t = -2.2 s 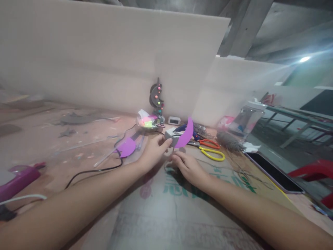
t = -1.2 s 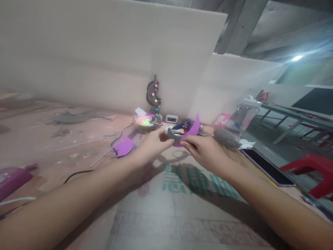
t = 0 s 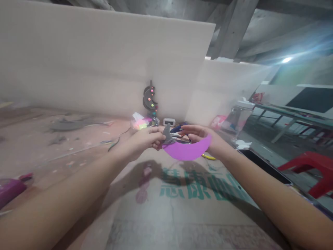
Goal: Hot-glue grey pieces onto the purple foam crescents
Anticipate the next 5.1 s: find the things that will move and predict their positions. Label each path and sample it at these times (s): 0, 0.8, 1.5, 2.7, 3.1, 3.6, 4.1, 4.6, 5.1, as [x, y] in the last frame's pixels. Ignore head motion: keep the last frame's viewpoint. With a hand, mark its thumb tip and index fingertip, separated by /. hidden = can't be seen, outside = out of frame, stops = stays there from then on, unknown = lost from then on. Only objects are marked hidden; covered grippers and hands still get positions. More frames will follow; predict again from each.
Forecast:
purple foam crescent with grey yarn: [186, 151] [191, 152] [193, 147] [194, 130] [192, 131] [198, 142] [202, 149] [188, 123] [188, 141]
left hand: [165, 138]/[165, 140] [169, 138]/[168, 141] [171, 137]/[169, 141] [175, 141]/[173, 146] [172, 136]/[170, 139] [174, 134]/[170, 143] [177, 140]/[172, 149] [171, 133]/[167, 135] [173, 150]/[169, 153]
right hand: [187, 135]/[181, 129] [182, 142]/[184, 142] [184, 144]/[180, 137] [194, 128]/[189, 131] [201, 123]/[195, 132] [186, 140]/[180, 133] [182, 140]/[182, 142] [189, 134]/[184, 139] [181, 151]/[181, 159]

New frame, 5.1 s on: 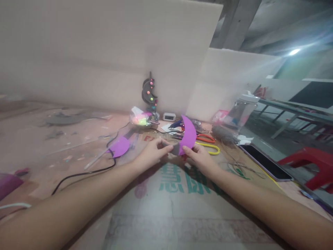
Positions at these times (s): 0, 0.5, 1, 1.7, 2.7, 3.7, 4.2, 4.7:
purple foam crescent with grey yarn: [189, 136] [187, 137] [188, 137] [189, 138] [186, 136] [183, 134] [180, 133] [175, 130]
right hand: [181, 146]/[182, 154] [179, 149]/[179, 154] [179, 148]/[180, 155] [180, 147]/[181, 153] [177, 150]/[180, 156] [176, 152]/[178, 156] [176, 154]/[176, 154] [178, 151]/[178, 152]

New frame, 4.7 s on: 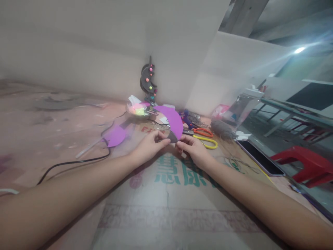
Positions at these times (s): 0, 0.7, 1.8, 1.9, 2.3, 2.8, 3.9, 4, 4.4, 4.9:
purple foam crescent with grey yarn: [174, 121] [172, 121] [172, 120] [172, 120] [174, 121] [182, 127] [188, 131] stops
left hand: [171, 140]/[165, 141] [171, 142]/[166, 144] [171, 142]/[165, 143] [171, 142]/[165, 144] [171, 141]/[166, 142] [173, 143]/[170, 144] [175, 149]/[171, 150] [175, 149]/[172, 151] [174, 147]/[170, 149] [174, 147]/[170, 148]

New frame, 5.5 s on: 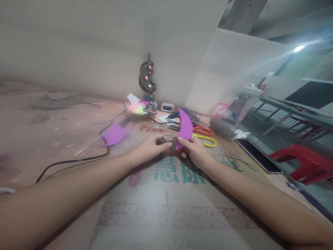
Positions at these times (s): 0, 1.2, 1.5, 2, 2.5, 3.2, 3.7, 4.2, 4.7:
left hand: [173, 145]/[169, 146] [171, 140]/[170, 142] [169, 140]/[171, 139] [170, 143]/[174, 141] [170, 141]/[170, 141] [171, 143]/[170, 144] [170, 140]/[168, 142] [168, 139]/[165, 142] [170, 142]/[167, 144]
right hand: [178, 138]/[178, 144] [177, 138]/[178, 144] [178, 138]/[177, 137] [177, 140]/[178, 141] [178, 140]/[176, 139] [177, 140]/[180, 148] [178, 142]/[178, 143] [177, 143]/[175, 137] [178, 141]/[177, 139]

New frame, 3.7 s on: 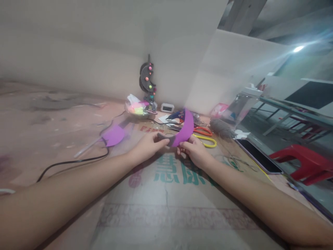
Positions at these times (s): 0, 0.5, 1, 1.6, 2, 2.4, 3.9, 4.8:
purple foam crescent with grey yarn: [187, 130] [184, 127] [184, 127] [182, 125] [181, 124] [180, 127] [183, 132] [182, 134]
left hand: [170, 141]/[168, 143] [168, 139]/[165, 142] [170, 142]/[167, 144] [169, 138]/[165, 140] [171, 142]/[169, 141] [171, 142]/[170, 144] [171, 148]/[170, 151] [170, 147]/[169, 153]
right hand: [178, 143]/[178, 143] [177, 144]/[175, 137] [178, 141]/[177, 139] [181, 135]/[189, 120] [177, 138]/[177, 142] [173, 143]/[172, 146] [174, 146]/[174, 147] [176, 149]/[175, 149]

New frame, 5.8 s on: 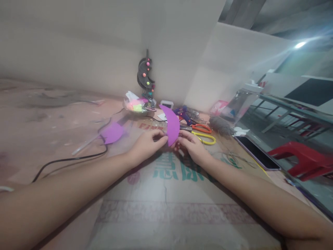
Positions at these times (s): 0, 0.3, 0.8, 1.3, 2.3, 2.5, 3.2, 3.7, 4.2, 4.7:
purple foam crescent with grey yarn: [173, 125] [168, 121] [168, 124] [184, 123] [185, 138] [185, 139] [183, 146] [177, 127] [179, 136] [179, 136]
dark blue hot glue gun: [182, 112] [182, 112] [182, 112] [182, 112] [182, 112] [182, 112] [182, 112] [182, 112] [182, 112] [178, 104]
left hand: [168, 138]/[166, 144] [165, 133]/[162, 140] [168, 138]/[166, 144] [167, 132]/[163, 138] [167, 131]/[162, 140] [167, 131]/[161, 139] [167, 135]/[160, 145] [160, 127]/[157, 136] [165, 131]/[160, 140] [164, 132]/[159, 141]
right hand: [176, 139]/[172, 137] [177, 136]/[175, 136] [179, 130]/[177, 136] [179, 133]/[179, 134] [177, 145]/[169, 137] [182, 148]/[185, 154] [200, 118]/[202, 122] [201, 136]/[199, 134] [186, 120]/[188, 116] [181, 116]/[183, 115]

